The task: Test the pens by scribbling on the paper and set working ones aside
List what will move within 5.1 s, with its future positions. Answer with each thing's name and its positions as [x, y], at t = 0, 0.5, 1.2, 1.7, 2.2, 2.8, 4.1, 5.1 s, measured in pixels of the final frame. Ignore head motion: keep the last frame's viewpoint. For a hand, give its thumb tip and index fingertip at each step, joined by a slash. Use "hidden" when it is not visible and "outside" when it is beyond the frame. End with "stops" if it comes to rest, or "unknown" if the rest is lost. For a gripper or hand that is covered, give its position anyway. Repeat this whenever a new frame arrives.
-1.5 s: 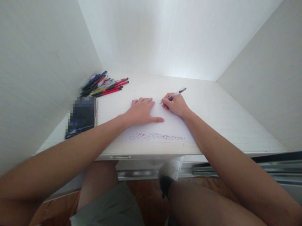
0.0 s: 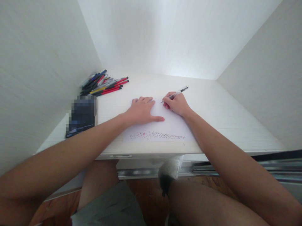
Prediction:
clear pen with black grip: [175, 95] [174, 95] [175, 94] [175, 94] [182, 92] [207, 123] [216, 122] [229, 120]
left hand: [165, 119]/[155, 106] [165, 119]/[155, 107] [164, 119]/[154, 107] [164, 120]/[154, 107] [165, 120]/[154, 106] [163, 117]/[155, 104] [162, 115]/[155, 100] [162, 115]/[154, 101]
right hand: [165, 100]/[165, 103] [165, 100]/[165, 103] [165, 100]/[165, 103] [165, 100]/[165, 103] [167, 95]/[169, 98] [187, 125]/[189, 133] [201, 117]/[197, 123] [246, 115]/[222, 121]

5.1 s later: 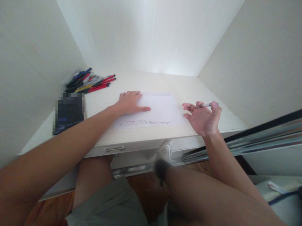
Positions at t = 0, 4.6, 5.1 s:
clear pen with black grip: [203, 105] [221, 115] [221, 115]
right hand: [213, 100]/[198, 108] [214, 118]/[224, 111] [213, 127]/[218, 121]

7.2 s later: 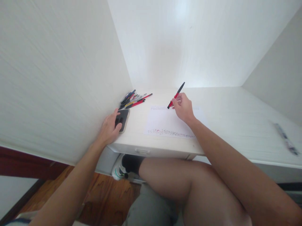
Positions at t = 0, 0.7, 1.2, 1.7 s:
red pen with black grip: [176, 95] [179, 96] [183, 95] [182, 95]
left hand: [120, 123]/[118, 109] [115, 123]/[112, 112] [113, 122]/[111, 111] [112, 123]/[110, 111]
right hand: [173, 99]/[174, 99] [175, 99]/[178, 100] [177, 96]/[181, 97] [177, 98]/[181, 98]

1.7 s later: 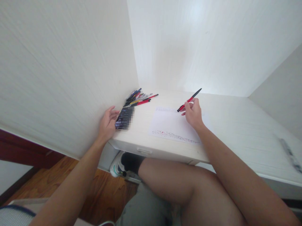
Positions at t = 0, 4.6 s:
left hand: [117, 120]/[115, 107] [122, 115]/[125, 105]

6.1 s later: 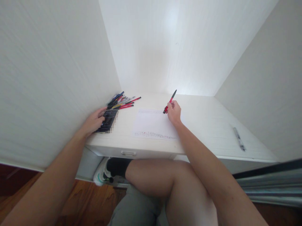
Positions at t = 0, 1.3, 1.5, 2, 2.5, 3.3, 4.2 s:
red pen with black grip: [170, 101] [162, 106] [163, 106] [163, 109] [163, 109] [164, 109] [176, 113]
black pen cap: [165, 111] [171, 100] [172, 100] hidden hidden [181, 112] [176, 120]
left hand: [105, 120]/[109, 108] [160, 109]/[160, 113] [160, 110]/[161, 114] [161, 112]/[161, 117] [161, 111]/[161, 116] [161, 110]/[163, 117] [166, 118]/[166, 121]
right hand: [168, 103]/[168, 106] [167, 96]/[166, 104] [169, 95]/[166, 103] [170, 95]/[167, 101] [171, 95]/[168, 102] [176, 110]/[178, 118] [182, 102]/[178, 111]

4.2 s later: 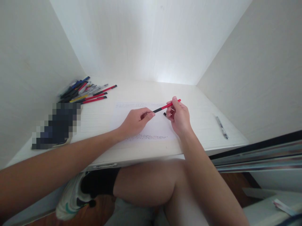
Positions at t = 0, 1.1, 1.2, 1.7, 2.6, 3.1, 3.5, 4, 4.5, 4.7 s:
red pen with black grip: [166, 107] [164, 108] [164, 108] [162, 106] [158, 106] [160, 106] [160, 107] stops
left hand: [154, 114]/[153, 118] [152, 113]/[146, 119] [151, 113]/[146, 120] [151, 112]/[151, 115] [145, 107]/[146, 115] [149, 112]/[150, 110] [147, 107]/[149, 116] [149, 112]/[149, 112] [149, 109]/[148, 113] [146, 105]/[147, 113]
right hand: [173, 93]/[168, 105] [169, 97]/[165, 108] [169, 98]/[165, 108] [176, 95]/[175, 105] [169, 105]/[173, 100] [169, 102]/[173, 106] [168, 103]/[173, 106] [170, 101]/[172, 105] [168, 103]/[172, 106] [167, 105]/[171, 105]

